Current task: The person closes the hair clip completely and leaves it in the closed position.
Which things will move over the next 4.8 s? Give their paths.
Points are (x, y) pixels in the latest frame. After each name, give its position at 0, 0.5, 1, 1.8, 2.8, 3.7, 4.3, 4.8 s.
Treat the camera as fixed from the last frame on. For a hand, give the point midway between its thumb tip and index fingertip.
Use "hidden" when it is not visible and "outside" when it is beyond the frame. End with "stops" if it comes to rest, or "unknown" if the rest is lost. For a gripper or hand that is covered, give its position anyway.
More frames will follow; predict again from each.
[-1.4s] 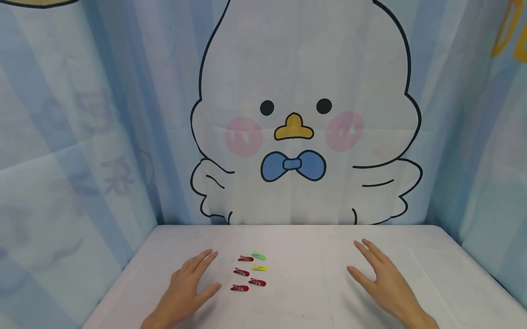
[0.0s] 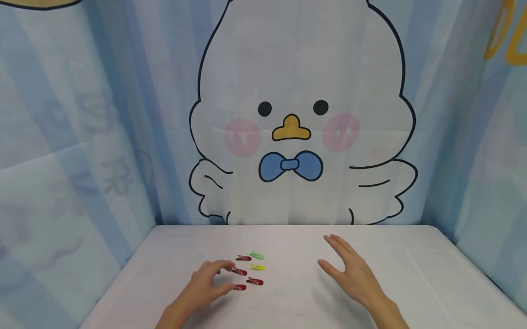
red snap hair clip: (239, 287) (239, 287) (239, 287) (239, 285) (260, 269) (279, 264) (283, 260) (283, 261)
left hand: (238, 275) (240, 280) (239, 282) (240, 285) (260, 270) (278, 263) (284, 261) (284, 262)
right hand: (322, 246) (316, 245) (313, 244) (312, 245) (304, 245) (291, 252) (288, 258) (289, 260)

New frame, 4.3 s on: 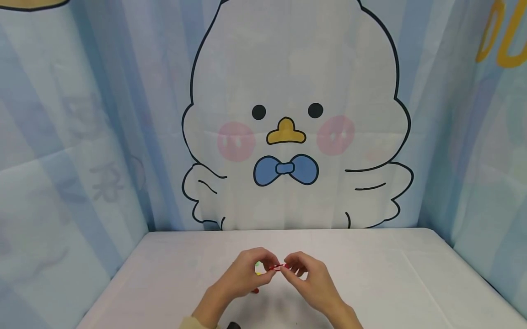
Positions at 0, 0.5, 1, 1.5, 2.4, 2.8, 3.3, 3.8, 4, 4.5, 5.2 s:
red snap hair clip: (278, 267) (278, 268) (280, 267) (283, 264) (283, 264) (284, 263) (285, 264) (285, 262) (284, 262) (294, 251) (317, 246)
left hand: (279, 267) (280, 269) (282, 263) (279, 262) (279, 261) (280, 260) (281, 261) (281, 259) (280, 259) (258, 258) (231, 265)
right hand: (283, 265) (285, 267) (285, 265) (288, 263) (288, 261) (291, 262) (292, 263) (289, 263) (289, 263) (300, 254) (321, 248)

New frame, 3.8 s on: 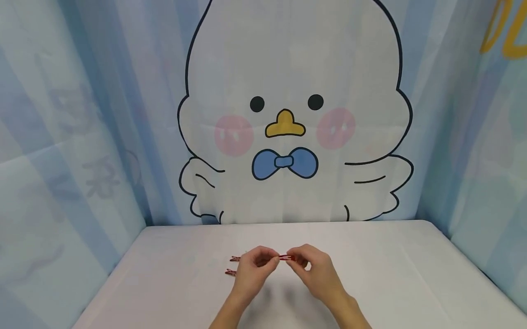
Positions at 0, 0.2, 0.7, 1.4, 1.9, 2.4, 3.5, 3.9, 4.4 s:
red snap hair clip: (285, 258) (284, 257) (293, 247) (317, 241) (321, 246) (321, 254) stops
red snap hair clip: (231, 272) (231, 272) (231, 272) (231, 272) (231, 272) (231, 272) (233, 275) (234, 270) (239, 261)
left hand: (280, 254) (279, 255) (258, 253) (231, 260) (230, 269) (229, 271) (229, 272) (230, 269) (237, 260)
right hand: (288, 259) (289, 259) (300, 249) (320, 242) (323, 247) (325, 253) (320, 242) (318, 237) (315, 236)

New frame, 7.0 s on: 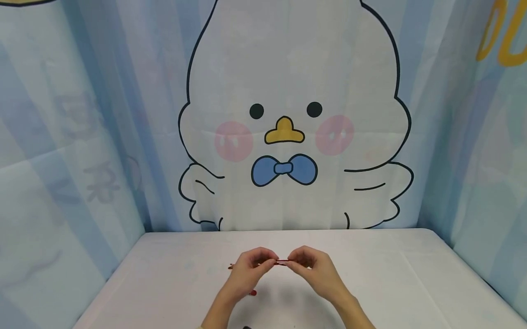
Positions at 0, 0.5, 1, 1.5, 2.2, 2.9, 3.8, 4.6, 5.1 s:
red snap hair clip: (282, 262) (283, 261) (283, 261) (281, 263) (282, 261) (282, 261) (294, 251) (310, 255) (321, 259)
left hand: (278, 256) (280, 259) (279, 260) (279, 261) (279, 258) (278, 258) (256, 259) (244, 264) (239, 267)
right hand: (288, 261) (289, 260) (288, 258) (288, 262) (287, 263) (288, 263) (300, 253) (315, 256) (325, 259)

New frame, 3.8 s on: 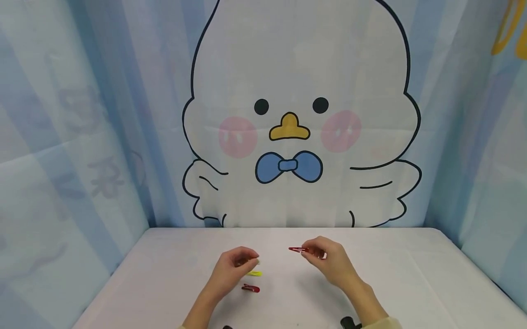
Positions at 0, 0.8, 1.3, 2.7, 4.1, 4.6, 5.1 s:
red snap hair clip: (298, 249) (314, 253) (325, 257) (327, 270) stops
left hand: (260, 256) (247, 262) (243, 265) (245, 281) (248, 287) (248, 287) (250, 279)
right hand: (304, 252) (320, 254) (329, 257) (331, 263) (319, 253) stops

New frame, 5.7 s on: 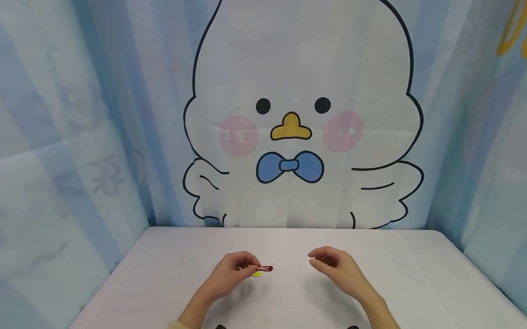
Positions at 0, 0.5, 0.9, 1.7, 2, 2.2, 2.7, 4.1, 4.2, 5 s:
red snap hair clip: (264, 268) (276, 261) (283, 261) (289, 265) (289, 263) (290, 262) (288, 264) (290, 263) (291, 261) (315, 260)
left hand: (261, 266) (272, 258) (278, 257) (284, 261) (284, 257) (285, 260) (284, 260) (284, 259) (280, 258) (255, 255)
right hand: (311, 257) (305, 258) (296, 260) (295, 264) (297, 261) (297, 260) (296, 262) (297, 263) (298, 263) (320, 262)

